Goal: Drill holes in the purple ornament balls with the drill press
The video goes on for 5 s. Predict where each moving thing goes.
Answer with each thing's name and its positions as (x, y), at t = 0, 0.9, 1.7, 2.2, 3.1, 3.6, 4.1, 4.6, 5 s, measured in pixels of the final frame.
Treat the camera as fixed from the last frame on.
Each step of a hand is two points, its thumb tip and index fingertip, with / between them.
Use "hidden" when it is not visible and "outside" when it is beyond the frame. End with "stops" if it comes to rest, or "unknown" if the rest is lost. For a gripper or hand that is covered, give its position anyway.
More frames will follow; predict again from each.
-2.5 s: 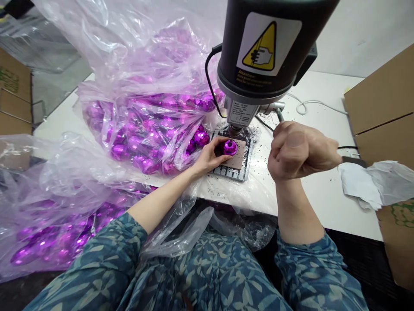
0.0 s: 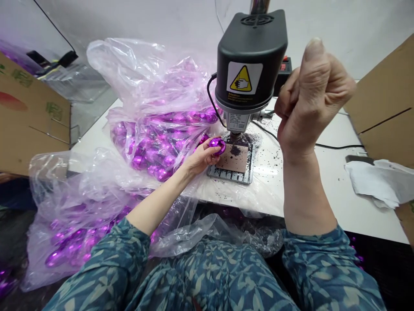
drill press feed lever: (272, 112) (273, 112) (268, 119) (268, 122) (268, 112) stops
purple ornament ball: (217, 146) (232, 153) (233, 153) (233, 154) (228, 220) hidden hidden hidden hidden
purple ornament ball: (203, 140) (203, 140) (203, 140) (203, 140) (203, 140) (212, 143) (221, 147) (231, 148) (234, 152)
left hand: (221, 141)/(220, 141) (235, 159)/(231, 145) (236, 159)/(234, 146) (236, 159)/(234, 146) (230, 233)/(234, 218) (205, 140)/(209, 137) (218, 143)/(218, 140) (232, 154)/(227, 142) (237, 162)/(232, 147)
right hand: (328, 41)/(289, 102) (326, 45)/(291, 102) (285, 113)/(284, 146) (271, 134)/(278, 158) (308, 57)/(286, 108) (307, 59)/(289, 108) (316, 62)/(293, 110) (340, 64)/(298, 109) (340, 64)/(298, 109)

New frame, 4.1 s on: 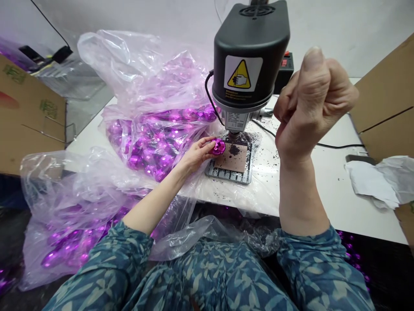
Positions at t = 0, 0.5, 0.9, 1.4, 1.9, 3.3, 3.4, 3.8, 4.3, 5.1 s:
drill press feed lever: (271, 111) (271, 112) (270, 112) (268, 114) (268, 121) (269, 112) (270, 112) (272, 114) (273, 113) (269, 121)
purple ornament ball: (218, 147) (229, 148) (232, 152) (232, 151) (232, 151) hidden hidden hidden hidden hidden
purple ornament ball: (195, 152) (195, 152) (195, 152) (195, 152) (195, 152) (204, 144) (204, 144) (225, 149) (233, 152) (233, 152)
left hand: (216, 142)/(216, 140) (231, 153)/(226, 141) (235, 162)/(231, 146) (236, 159)/(230, 147) (235, 159)/(231, 147) (196, 152)/(201, 150) (204, 149)/(207, 143) (225, 147)/(223, 141) (234, 159)/(231, 146) (236, 159)/(231, 146)
right hand: (321, 55)/(294, 109) (350, 56)/(299, 108) (350, 56)/(299, 108) (298, 95)/(288, 139) (272, 135)/(277, 159) (306, 56)/(292, 111) (304, 58)/(291, 113) (303, 66)/(296, 115) (333, 59)/(299, 117) (272, 134)/(278, 158)

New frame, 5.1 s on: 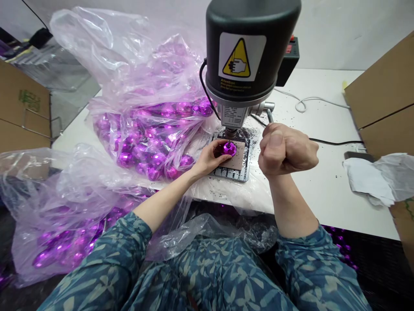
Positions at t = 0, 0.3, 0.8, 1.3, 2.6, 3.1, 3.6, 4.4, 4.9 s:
drill press feed lever: (270, 117) (271, 117) (276, 107) (272, 103) (278, 103) (279, 103) (281, 103) (277, 104) (277, 106)
purple ornament ball: (230, 149) (230, 150) (227, 155) (216, 224) hidden hidden hidden hidden hidden
purple ornament ball: (186, 162) (186, 162) (186, 162) (186, 162) (213, 148) (235, 132) (236, 133) (221, 144) (228, 148)
left hand: (233, 156)/(228, 142) (234, 156)/(228, 142) (232, 156)/(226, 143) (222, 214)/(228, 201) (200, 151)/(204, 143) (217, 133)/(225, 129) (238, 136)/(235, 128) (222, 147)/(220, 135) (230, 155)/(228, 139)

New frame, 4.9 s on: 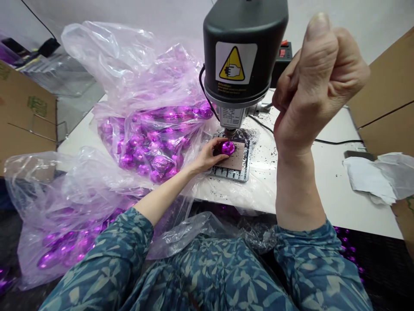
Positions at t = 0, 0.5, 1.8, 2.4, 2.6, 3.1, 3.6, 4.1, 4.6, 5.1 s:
drill press feed lever: (270, 106) (267, 106) (265, 117) (265, 103) (266, 103) (264, 101) (265, 106) (266, 102) stops
purple ornament ball: (228, 149) (229, 150) (229, 150) (228, 150) (224, 160) (233, 210) hidden hidden hidden hidden
left hand: (230, 156)/(228, 140) (232, 157)/(227, 144) (232, 157)/(227, 144) (232, 156)/(226, 143) (232, 168)/(229, 157) (234, 225)/(243, 218) (221, 227)/(233, 226) (183, 141)/(189, 138) (187, 142)/(191, 138) (218, 142)/(211, 138)
right hand: (322, 19)/(294, 88) (315, 33)/(290, 101) (265, 137)/(272, 159) unknown

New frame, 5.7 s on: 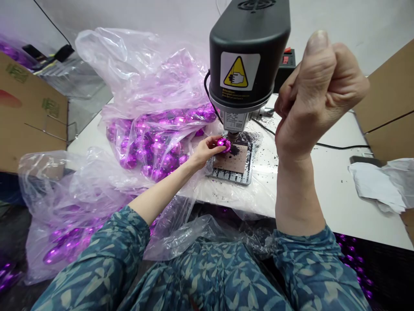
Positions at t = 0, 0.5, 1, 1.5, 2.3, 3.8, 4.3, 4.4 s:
drill press feed lever: (272, 111) (271, 112) (271, 113) (267, 115) (267, 122) (264, 109) (270, 110) (269, 111)
purple ornament ball: (223, 145) (228, 151) (231, 152) (232, 153) (232, 153) hidden hidden hidden
left hand: (226, 148)/(223, 138) (229, 159)/(230, 145) (237, 159)/(231, 145) (236, 160)/(230, 146) (236, 161)/(230, 147) (200, 133)/(206, 126) (209, 139)/(209, 133) (209, 140)/(212, 140)

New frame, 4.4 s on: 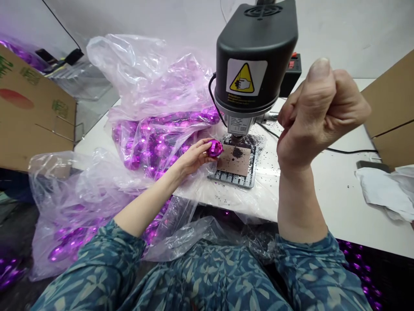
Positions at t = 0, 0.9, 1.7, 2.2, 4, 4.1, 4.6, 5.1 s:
drill press feed lever: (275, 117) (275, 119) (272, 122) (272, 126) (275, 114) (275, 114) stops
purple ornament ball: (215, 149) (233, 156) (235, 156) (235, 156) hidden hidden hidden hidden
purple ornament ball: hidden hidden hidden hidden hidden hidden (205, 135) (212, 152)
left hand: (212, 143)/(215, 142) (236, 162)/(233, 149) (239, 161)/(235, 148) (239, 161)/(235, 148) unknown
right hand: (319, 64)/(303, 120) (317, 66)/(304, 120) (289, 118)/(284, 152) (275, 141)/(284, 167) (313, 55)/(297, 122) (312, 55)/(298, 122) (314, 66)/(300, 127) (314, 71)/(300, 127)

